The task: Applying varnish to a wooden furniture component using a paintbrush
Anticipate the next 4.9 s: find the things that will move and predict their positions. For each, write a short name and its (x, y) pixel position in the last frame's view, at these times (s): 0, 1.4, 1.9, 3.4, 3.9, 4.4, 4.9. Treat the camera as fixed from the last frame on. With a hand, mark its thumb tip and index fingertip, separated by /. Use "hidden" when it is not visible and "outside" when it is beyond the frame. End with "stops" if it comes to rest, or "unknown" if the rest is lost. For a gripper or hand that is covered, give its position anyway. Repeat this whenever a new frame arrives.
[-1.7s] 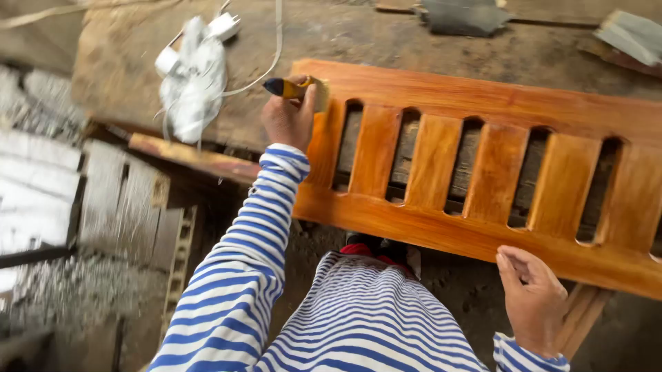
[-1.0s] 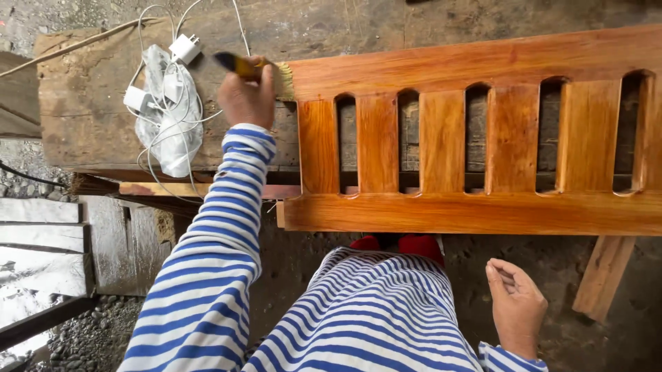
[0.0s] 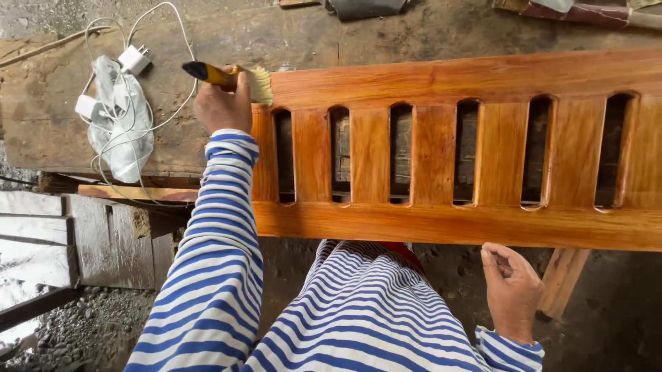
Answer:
paintbrush with yellow and dark blue handle: (230, 80) (372, 78) (206, 94) (372, 169) (456, 229) (290, 230) (253, 227)
left hand: (240, 73)/(234, 69) (384, 78)/(378, 74) (220, 88)/(212, 85) (384, 173)/(388, 166) (484, 237)/(480, 224) (305, 226)/(291, 225) (263, 221)/(256, 220)
right hand: (485, 252)/(487, 248) (454, 241)/(455, 236) (465, 271)/(466, 270) (477, 284)/(474, 286) (482, 278)/(485, 276) (452, 295)/(450, 290) (437, 292)/(442, 289)

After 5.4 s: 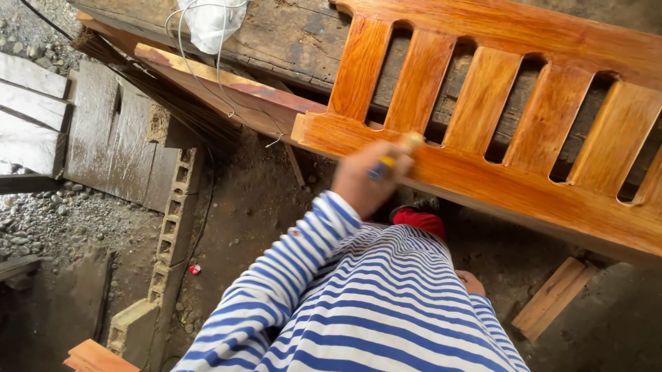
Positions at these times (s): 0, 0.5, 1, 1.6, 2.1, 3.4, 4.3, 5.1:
paintbrush with yellow and dark blue handle: (393, 159) (394, 156) (391, 157) (545, 190) (660, 224) (560, 14) outside (591, 18)
left hand: (410, 162)/(406, 155) (400, 166)/(402, 152) (408, 155)/(395, 153) (559, 188)/(561, 185) outside (573, 9)/(563, 11) outside/(518, 3) (610, 23)/(600, 16)
right hand: (448, 276)/(451, 272) (451, 273)/(454, 271) (478, 271)/(479, 270) (528, 280)/(527, 281) (526, 302)/(524, 300) (526, 294)/(519, 292) (516, 296)/(510, 297) (499, 309)/(504, 303)

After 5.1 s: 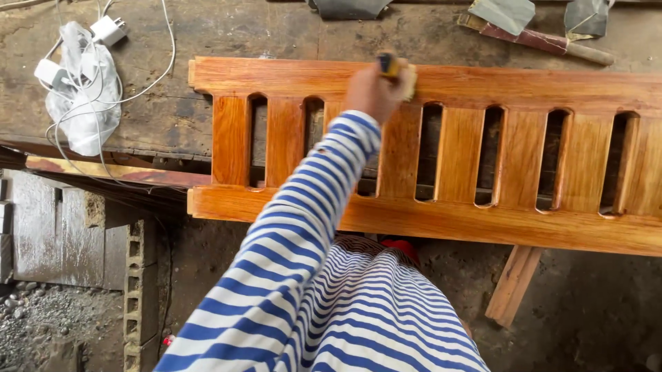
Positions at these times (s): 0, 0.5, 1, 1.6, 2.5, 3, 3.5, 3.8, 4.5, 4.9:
paintbrush with yellow and dark blue handle: (395, 72) (207, 57) (355, 148) (341, 126) (275, 203) (255, 134) (209, 146) (219, 118) (221, 169) (228, 105)
left hand: (408, 75)/(404, 68) (224, 51)/(215, 49) (354, 148)/(361, 151) (349, 134)/(350, 128) (281, 213)/(281, 207) (264, 143)/(260, 134) (218, 152)/(217, 146) (219, 127)/(228, 120) (236, 171)/(232, 164) (238, 100)/(231, 107)
right hand: (447, 316)/(451, 308) (435, 286)/(433, 285) (428, 293)/(428, 293) (426, 286)/(427, 287) (428, 282)/(430, 275) (423, 272)/(437, 270) (419, 262)/(421, 261) (426, 261)/(425, 260) (417, 256)/(420, 255) (422, 279)/(428, 275)

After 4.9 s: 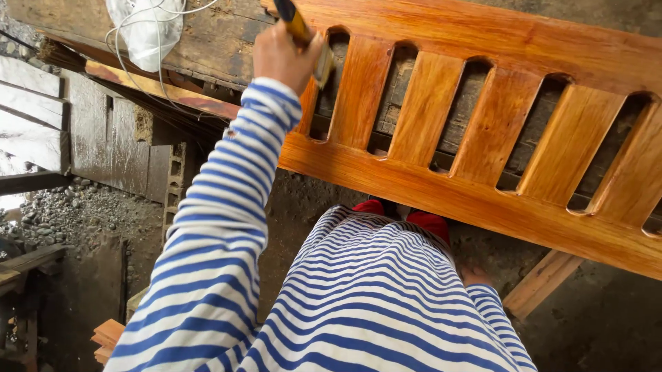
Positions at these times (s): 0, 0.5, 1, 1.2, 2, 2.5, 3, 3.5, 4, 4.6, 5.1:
paintbrush with yellow and dark blue handle: (305, 37) (311, 81) (300, 59) (295, 92) (334, 96) (231, 142) (318, 199) (270, 159) (568, 252) (418, 223) outside
left hand: (318, 33)/(308, 41) (316, 91)/(306, 89) (316, 54)/(314, 56) (310, 91)/(305, 92) (335, 118)/(328, 110) (248, 143)/(241, 141) (335, 200)/(329, 195) (282, 160)/(276, 161) (571, 269)/(580, 257) (423, 216)/(427, 220) outside
right hand: (462, 264)/(468, 260) (467, 254)/(465, 254) (481, 256)/(480, 254) (477, 249)/(475, 248) (459, 238)/(465, 236) (464, 241)/(467, 240) (453, 227)/(457, 223) (469, 235)/(474, 231) (538, 275)/(546, 275) (554, 277)/(552, 275) (635, 312)/(641, 313)

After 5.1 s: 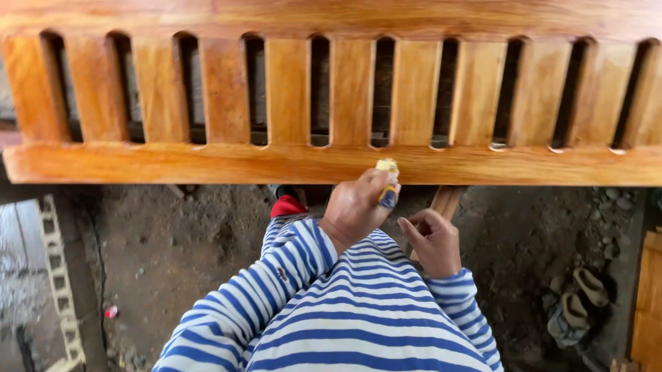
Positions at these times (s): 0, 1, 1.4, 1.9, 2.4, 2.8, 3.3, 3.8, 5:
paintbrush with yellow and dark blue handle: (388, 184) (456, 188) (574, 139) (511, 127) (550, 29) outside (637, 23) outside (462, 5)
left hand: (393, 192)/(393, 185) (351, 175)/(351, 162) (279, 182)/(280, 189) (248, 210)/(241, 232) (246, 222)/(245, 244) (258, 235)/(261, 253) (241, 219)/(237, 240) (217, 227)/(220, 245) (201, 239)/(203, 255)
right hand: (401, 222)/(407, 221) (441, 188)/(448, 184) (552, 133)/(564, 130) (495, 134)/(496, 118) (537, 30)/(535, 22) outside (623, 17)/(628, 17) outside outside

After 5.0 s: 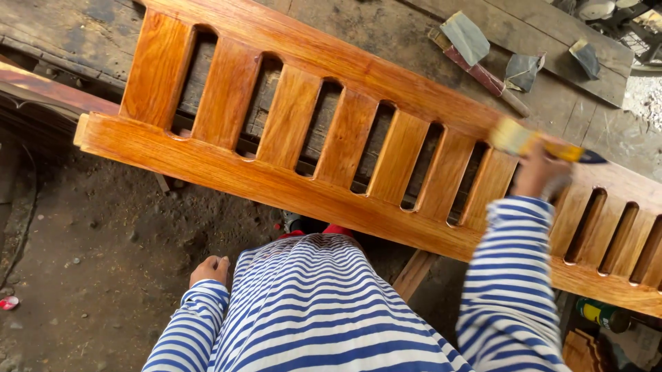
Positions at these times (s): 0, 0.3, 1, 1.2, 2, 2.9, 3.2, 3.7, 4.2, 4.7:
paintbrush with yellow and dark blue handle: (546, 148) (559, 159) (412, 185) (450, 160) (390, 220) (377, 258) (218, 213) (132, 162) (355, 241) (268, 217)
left hand: (225, 258)/(223, 275) (224, 264)/(222, 280) (267, 282)/(265, 290) (287, 285)/(284, 291) (306, 293)/(305, 298) (289, 289)/(290, 294) (270, 311)/(272, 315) (262, 322)/(268, 324) (273, 302)/(279, 304) (293, 314)/(296, 317)
right hand: (539, 141)/(551, 145) (558, 153)/(563, 155) (395, 193)/(397, 182) (427, 164)/(431, 158) (371, 227)/(374, 220) (365, 264)/(361, 261) (217, 217)/(205, 222) (134, 170)/(122, 177) (359, 245)/(346, 253) (270, 224)/(261, 230)

